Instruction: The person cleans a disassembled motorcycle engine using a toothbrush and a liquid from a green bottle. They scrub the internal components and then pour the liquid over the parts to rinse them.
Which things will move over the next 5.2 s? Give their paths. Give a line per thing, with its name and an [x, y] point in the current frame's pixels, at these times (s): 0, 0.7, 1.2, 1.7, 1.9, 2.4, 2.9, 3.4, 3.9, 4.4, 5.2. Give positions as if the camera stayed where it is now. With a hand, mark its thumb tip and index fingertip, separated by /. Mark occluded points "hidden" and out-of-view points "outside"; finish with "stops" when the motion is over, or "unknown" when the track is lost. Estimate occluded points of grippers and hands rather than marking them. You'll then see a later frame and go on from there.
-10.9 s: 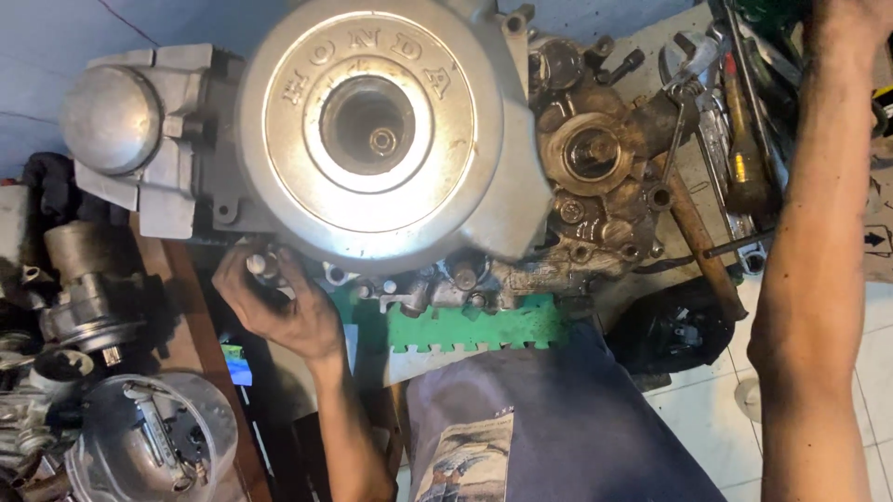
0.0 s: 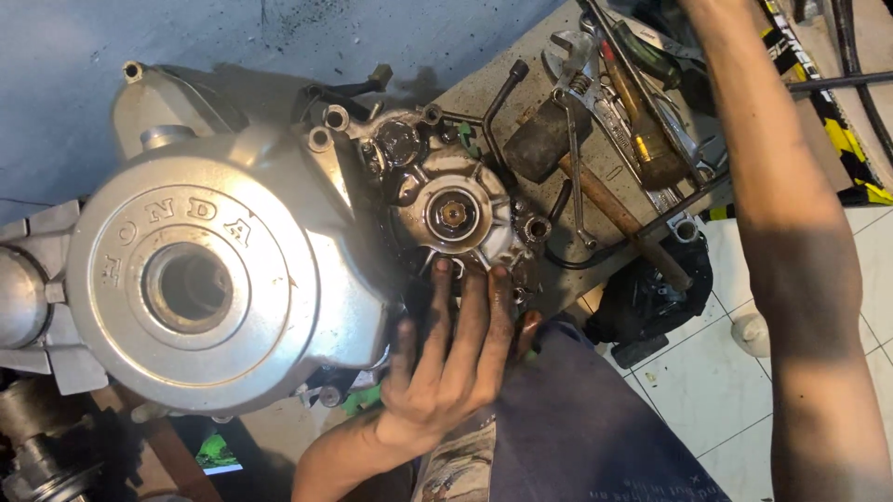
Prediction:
white toothbrush: hidden hidden hidden hidden hidden [559, 208] [590, 263] [559, 255] [587, 255] [639, 225] [595, 201]
silver Honda motorcycle engine: [272, 265] [274, 255] [276, 268] [273, 262] [275, 271] [273, 273] [290, 259] [285, 270] [285, 279] [273, 278] [273, 276]
left hand: [509, 304]/[502, 271] [537, 332]/[525, 304] [533, 324]/[481, 288] [526, 324]/[476, 289] [492, 376]/[464, 344] [517, 355]/[477, 311] [507, 339]/[494, 327] [514, 340]/[487, 328] [512, 334]/[484, 337] [510, 332]/[473, 283] [536, 322]/[473, 282]

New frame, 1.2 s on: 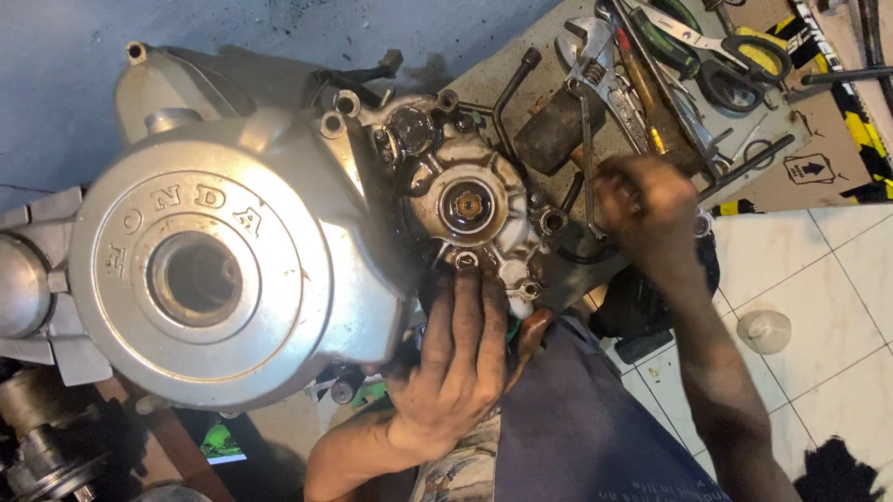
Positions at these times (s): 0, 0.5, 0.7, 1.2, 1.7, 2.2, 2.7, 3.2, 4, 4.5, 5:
white toothbrush: hidden hidden hidden [566, 195] [599, 251] [568, 243] [595, 244] [648, 214] [604, 188] [587, 174] [541, 150]
left hand: [541, 313]/[489, 275] [535, 312]/[486, 276] [500, 365]/[473, 332] [524, 343]/[486, 298] [514, 327]/[502, 315] [522, 329]/[495, 316] [520, 322]/[492, 325] [519, 320]/[483, 270] [547, 310]/[483, 268] [545, 309]/[484, 270] [530, 321]/[500, 285]
right hand: [604, 176]/[610, 162] [561, 277]/[557, 255] [557, 278]/[553, 239] [598, 235]/[582, 218] [694, 252]/[686, 223] [670, 257]/[653, 210] [653, 226]/[658, 209] [677, 232]/[679, 229] [647, 220]/[639, 219] [647, 181]/[646, 178] [613, 124]/[622, 115]

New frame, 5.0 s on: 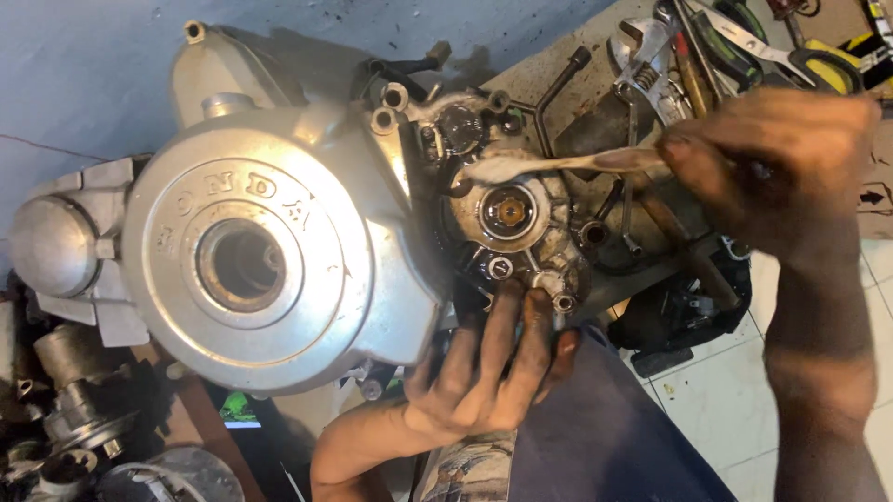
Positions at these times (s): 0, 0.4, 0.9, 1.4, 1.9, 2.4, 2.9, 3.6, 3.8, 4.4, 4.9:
white toothbrush: [593, 163] [595, 97] [633, 88] [671, 68] [673, 69] [660, 80] [678, 72] [626, 75] [670, 60] [607, 121] [579, 143]
silver Honda motorcycle engine: [314, 248] [323, 245] [329, 242] [333, 240] [331, 239] [330, 242] [332, 240] [335, 242] [333, 244] [320, 246] [314, 245]
left hand: [562, 337]/[537, 298] [572, 335]/[541, 296] [577, 340]/[546, 300] [574, 332]/[545, 300] [572, 328]/[543, 297] [582, 334]/[543, 291] [574, 331]/[545, 295] stops
right hand: [675, 145]/[685, 137] [658, 79]/[648, 64] [713, 70]/[695, 53] [723, 85]/[709, 50] [672, 89]/[688, 47] [663, 85]/[677, 54] [747, 75]/[746, 56] [687, 49]/[683, 49] [755, 39]/[736, 43] [659, 146]/[654, 167] [644, 177]/[642, 194]

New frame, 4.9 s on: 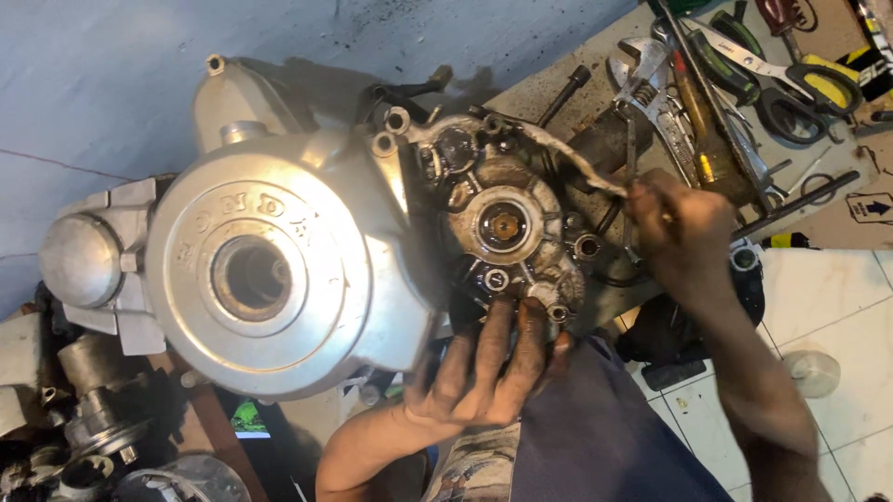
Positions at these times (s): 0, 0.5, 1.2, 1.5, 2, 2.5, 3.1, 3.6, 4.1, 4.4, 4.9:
white toothbrush: [572, 158] [550, 182] [536, 172] [579, 129] [556, 167] [559, 184] [561, 192] [565, 205] [602, 296] [610, 290] [630, 295]
silver Honda motorcycle engine: [318, 262] [305, 266] [299, 276] [327, 268] [327, 277] [321, 274] [304, 268] [307, 269] [319, 263] stops
left hand: [564, 343]/[532, 305] [556, 345]/[522, 305] [523, 350]/[511, 312] [549, 350]/[535, 314] [519, 360]/[529, 327] [518, 349]/[521, 320] [554, 344]/[521, 290] [547, 355]/[522, 327] [553, 357]/[532, 335] [560, 356]/[536, 334] [561, 354]/[538, 335]
right hand: [636, 189]/[635, 204] [611, 213]/[596, 232] [592, 189]/[586, 207] [636, 166]/[631, 176] [633, 182]/[636, 180] [601, 208]/[600, 208] [607, 230]/[593, 234] [615, 234]/[605, 235] [667, 318]/[675, 293] [698, 338]/[704, 292] [708, 335]/[716, 298]

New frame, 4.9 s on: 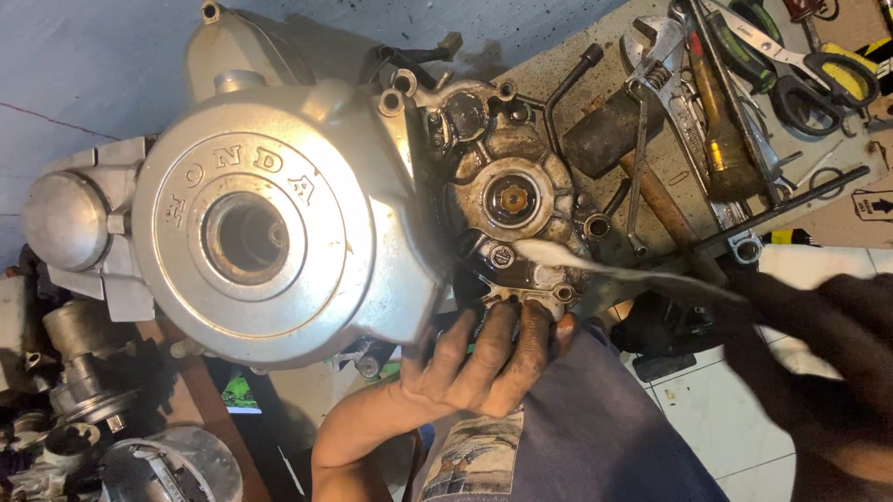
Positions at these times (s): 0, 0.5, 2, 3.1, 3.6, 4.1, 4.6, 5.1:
white toothbrush: [635, 275] [621, 266] [577, 277] [604, 310] [613, 313] [630, 290] [613, 296] [652, 309]
silver Honda motorcycle engine: [318, 226] [321, 228] [318, 226] [319, 229] [311, 224] [302, 235] [303, 223] [308, 233]
left hand: [561, 332]/[539, 311] [562, 331]/[539, 309] [482, 356]/[479, 340] [501, 377]/[489, 340] [518, 369]/[508, 325] [549, 339]/[536, 307] [555, 331]/[529, 285] [554, 337]/[530, 288]
right hand: [715, 317]/[725, 279] [691, 300]/[705, 260] [663, 295]/[673, 255] [673, 327]/[680, 314] [659, 305]/[671, 286] [675, 277]/[672, 263] [649, 283]/[650, 271] [699, 297]/[705, 278]

